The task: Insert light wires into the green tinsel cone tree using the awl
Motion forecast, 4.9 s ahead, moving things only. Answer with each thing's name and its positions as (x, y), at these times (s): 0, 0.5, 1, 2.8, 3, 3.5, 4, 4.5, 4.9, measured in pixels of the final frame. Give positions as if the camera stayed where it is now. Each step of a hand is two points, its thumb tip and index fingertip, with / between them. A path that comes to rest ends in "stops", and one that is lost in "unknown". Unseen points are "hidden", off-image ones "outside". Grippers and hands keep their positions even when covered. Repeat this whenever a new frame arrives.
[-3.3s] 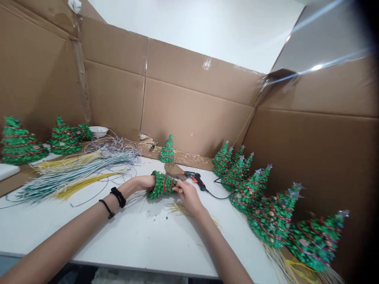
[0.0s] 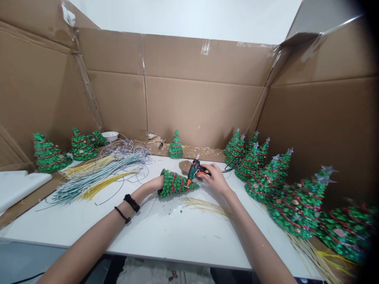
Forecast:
hot glue gun: (195, 170) (195, 170) (203, 165) (208, 166) stops
right hand: (199, 174)/(199, 166) (199, 174)/(199, 166) (206, 168)/(208, 162) (187, 182)/(188, 182) stops

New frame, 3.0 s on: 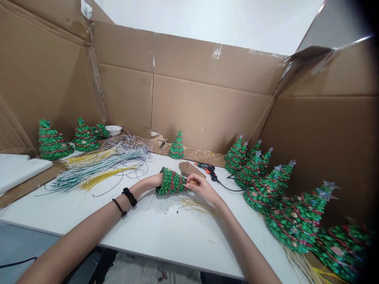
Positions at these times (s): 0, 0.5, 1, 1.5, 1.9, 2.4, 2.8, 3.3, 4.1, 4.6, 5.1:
right hand: (185, 184)/(188, 184) (185, 184)/(188, 183) (186, 183)/(188, 183) (186, 183)/(188, 183) (186, 183)/(188, 183) (186, 183)/(188, 182) (185, 183)/(188, 183) (184, 184)/(181, 174) (183, 183)/(181, 176) (182, 185)/(180, 180) (183, 183)/(181, 182)

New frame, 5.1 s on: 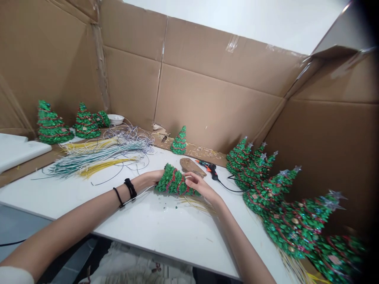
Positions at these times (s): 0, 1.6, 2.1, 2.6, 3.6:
right hand: (184, 180)/(183, 178) (184, 180)/(182, 179) (186, 179)/(183, 179) (186, 179)/(182, 178) (209, 164)/(204, 176)

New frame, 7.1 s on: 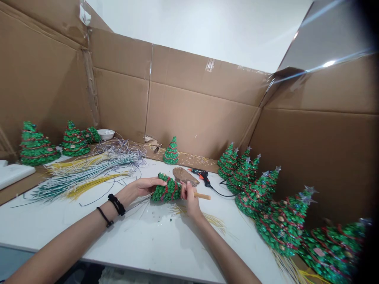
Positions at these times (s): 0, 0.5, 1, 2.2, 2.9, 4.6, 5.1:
green tinsel cone tree with red garland: (167, 189) (169, 184) (169, 183) (164, 180) stops
wooden-handled awl: (200, 196) (196, 198) (173, 206) (188, 176) (190, 177) (239, 179) (173, 200)
thin white light wires: hidden hidden hidden (183, 194) (176, 206) (184, 183) (177, 183)
left hand: (167, 186)/(169, 186) (168, 184)/(170, 183) (167, 178)/(167, 179) (188, 193)/(185, 199) (185, 190)/(183, 194) (179, 187)/(177, 190) (180, 194)/(175, 196)
right hand: (189, 180)/(186, 198) (188, 181)/(181, 182) (179, 208)/(179, 206) (185, 181)/(184, 184) (184, 181)/(183, 183) (227, 172)/(225, 161) (178, 185)/(175, 183)

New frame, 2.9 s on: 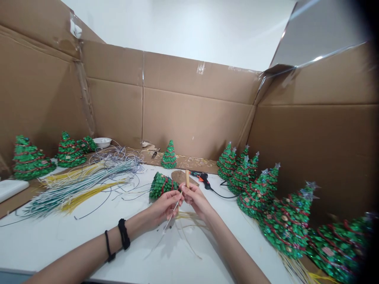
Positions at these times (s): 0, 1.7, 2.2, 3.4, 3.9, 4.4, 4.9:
wooden-handled awl: (188, 180) (237, 179) (172, 205) (182, 204) (183, 206) (184, 182) (176, 192)
thin white light wires: (174, 211) (182, 187) (175, 187) (175, 188) (174, 187) (170, 180) (170, 187)
left hand: (183, 195)/(182, 198) (177, 191)/(175, 194) (178, 199)/(174, 201) (174, 185)/(172, 191) (175, 183)/(169, 194) (150, 178)/(142, 190) (156, 194)/(157, 194)
right hand: (182, 186)/(181, 187) (224, 173)/(222, 162) (175, 189)/(173, 187) (178, 188)/(178, 189) (177, 189)/(176, 190) (175, 180)/(176, 180) (172, 186)/(174, 189)

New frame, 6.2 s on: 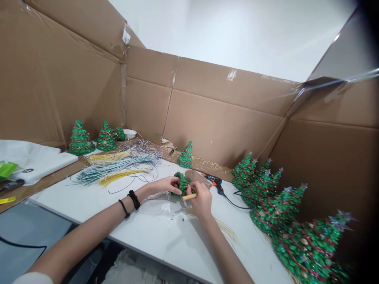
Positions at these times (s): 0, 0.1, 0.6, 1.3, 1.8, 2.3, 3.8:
wooden-handled awl: (188, 197) (187, 198) (184, 202) (185, 203) (190, 200) (186, 204) (199, 195)
left hand: (182, 194)/(183, 189) (182, 194)/(183, 189) (182, 194)/(186, 189) (182, 188)/(180, 190) (181, 189)/(179, 192) (181, 187)/(178, 190) (180, 185)/(179, 189)
right hand: (190, 185)/(189, 189) (190, 186)/(190, 190) (188, 187)/(187, 190) (192, 190)/(186, 182) (194, 186)/(188, 183) (191, 187)/(187, 186) (193, 186)/(195, 192)

